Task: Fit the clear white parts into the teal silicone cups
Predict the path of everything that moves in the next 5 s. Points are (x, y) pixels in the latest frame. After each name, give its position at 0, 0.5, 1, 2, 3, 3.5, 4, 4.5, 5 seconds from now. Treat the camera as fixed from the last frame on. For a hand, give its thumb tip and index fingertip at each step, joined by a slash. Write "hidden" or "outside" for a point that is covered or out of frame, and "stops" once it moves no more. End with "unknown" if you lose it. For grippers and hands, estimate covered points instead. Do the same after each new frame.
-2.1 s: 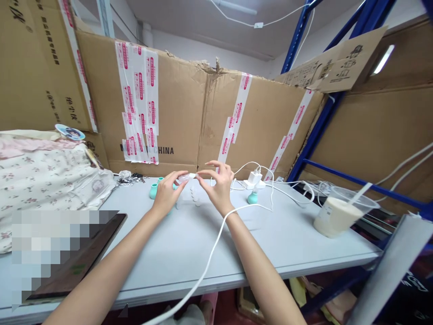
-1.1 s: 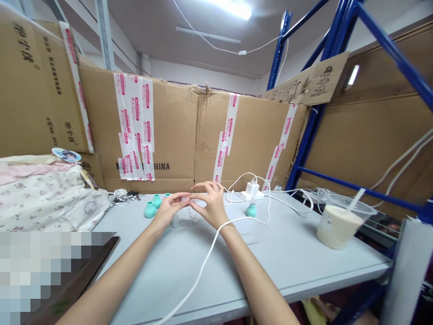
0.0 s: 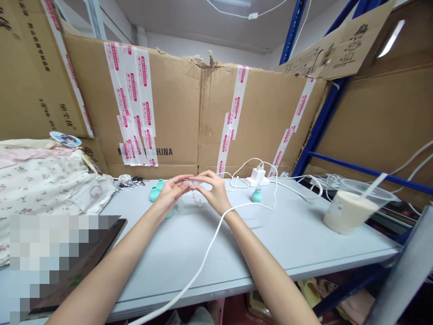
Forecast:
clear nozzle with white tip: (191, 182) (192, 183) (204, 177) (218, 179) (216, 178) (205, 181) (195, 183) (192, 188) (193, 191)
teal silicone cup: (170, 212) (170, 212) (170, 212) (170, 212) (170, 212) (171, 214) (178, 190) (179, 197) (180, 195)
left hand: (190, 183)/(191, 176) (190, 179)/(187, 180) (189, 183)/(187, 186) (247, 260)/(241, 249) (178, 193)/(178, 193) (175, 215)/(172, 207) (187, 190)/(186, 183) (194, 195)/(189, 195) (192, 198)/(188, 193)
right hand: (192, 186)/(190, 178) (193, 185)/(190, 178) (204, 180)/(203, 175) (219, 179)/(219, 177) (217, 178)/(216, 176) (204, 182)/(203, 179) (201, 181)/(196, 178) (194, 188)/(194, 185) (192, 194)/(192, 189)

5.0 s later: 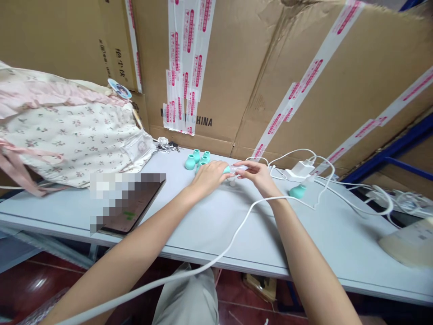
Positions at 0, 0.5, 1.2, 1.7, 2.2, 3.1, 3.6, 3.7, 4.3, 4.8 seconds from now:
clear nozzle with white tip: (236, 169) (235, 169) (239, 163) (238, 160) (231, 154) (295, 163) (313, 189) (312, 189) (310, 189) (314, 183)
teal silicone cup: (227, 170) (226, 169) (227, 166) (225, 165) (228, 167) (285, 172) (306, 199) (305, 199) (302, 198) (303, 194)
left hand: (233, 176)/(227, 170) (230, 175)/(223, 169) (233, 170)/(226, 165) (235, 165)/(230, 159) (221, 153)/(229, 149) (179, 141)/(187, 140) (174, 146)/(184, 147) (174, 146)/(184, 148) (179, 146)/(187, 146) (151, 120)/(144, 107)
right hand: (236, 172)/(234, 166) (232, 171)/(231, 166) (236, 168)/(240, 159) (241, 164)/(243, 148) (227, 173)/(229, 162) (286, 171)/(291, 167) (306, 203)/(314, 200) (307, 202)/(314, 199) (303, 202)/(321, 198) (280, 225)/(301, 204)

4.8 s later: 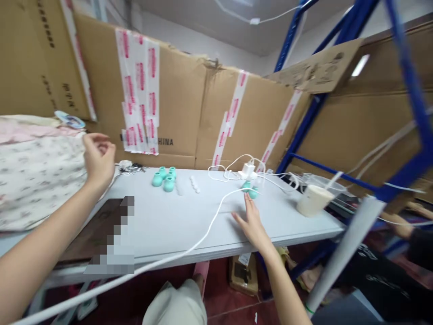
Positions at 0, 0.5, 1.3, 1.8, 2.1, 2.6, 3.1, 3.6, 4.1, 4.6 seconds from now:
black smartphone: (97, 231) (97, 231) (97, 230) (111, 243) stops
left hand: (113, 148)/(105, 138) (121, 159)/(122, 152) (118, 162)/(122, 154) (127, 171)/(132, 164) (128, 170)/(133, 163) (128, 171)/(133, 164) (129, 170)/(134, 164) (130, 170)/(134, 166) (130, 170)/(134, 166) (130, 171)/(135, 169)
right hand: (233, 212)/(243, 193) (77, 273)/(130, 212) (67, 272)/(114, 210) (107, 275)/(106, 250) (108, 276)/(106, 257) (114, 264)/(112, 237) (116, 237)/(115, 219) (122, 224)/(125, 212) (124, 217)/(126, 204) (139, 220)/(131, 226)

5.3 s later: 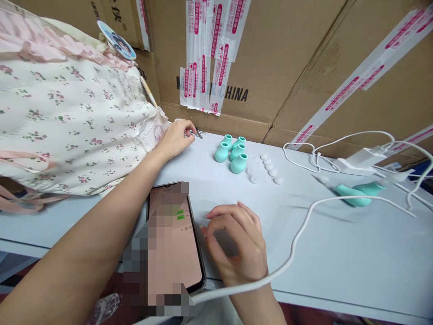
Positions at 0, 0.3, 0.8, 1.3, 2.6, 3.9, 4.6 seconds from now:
right hand: (212, 227)/(207, 233) (209, 226)/(207, 233) (209, 226)/(203, 234) (207, 228)/(202, 236) (169, 289)/(170, 244) (172, 251)/(168, 241) (216, 244)/(192, 240)

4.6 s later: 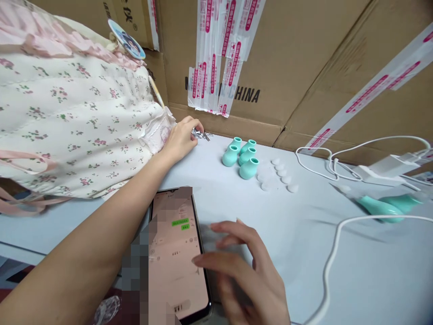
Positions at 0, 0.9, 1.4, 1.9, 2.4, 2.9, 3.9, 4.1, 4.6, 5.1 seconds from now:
right hand: (226, 264)/(198, 258) (231, 265)/(194, 251) (221, 259)/(193, 253) (216, 262)/(192, 255) (202, 273)/(187, 262) (194, 280)/(181, 282) (189, 290)/(190, 274) (186, 299)/(182, 290) (205, 258)/(194, 238) (206, 257)/(196, 236)

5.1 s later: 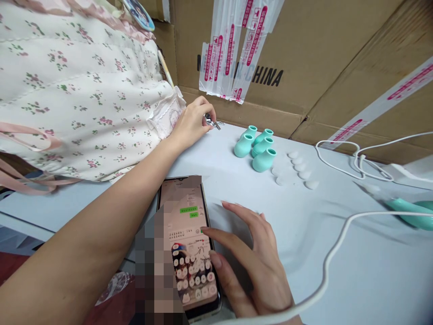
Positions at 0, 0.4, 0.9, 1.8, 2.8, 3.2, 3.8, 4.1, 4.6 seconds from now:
right hand: (217, 251)/(206, 228) (240, 255)/(217, 272) (235, 255)/(212, 278) (219, 258)/(200, 248) (197, 252)/(183, 242) (221, 239)/(202, 237) (221, 236)/(204, 229) (190, 258)/(182, 243) (225, 251)/(213, 242)

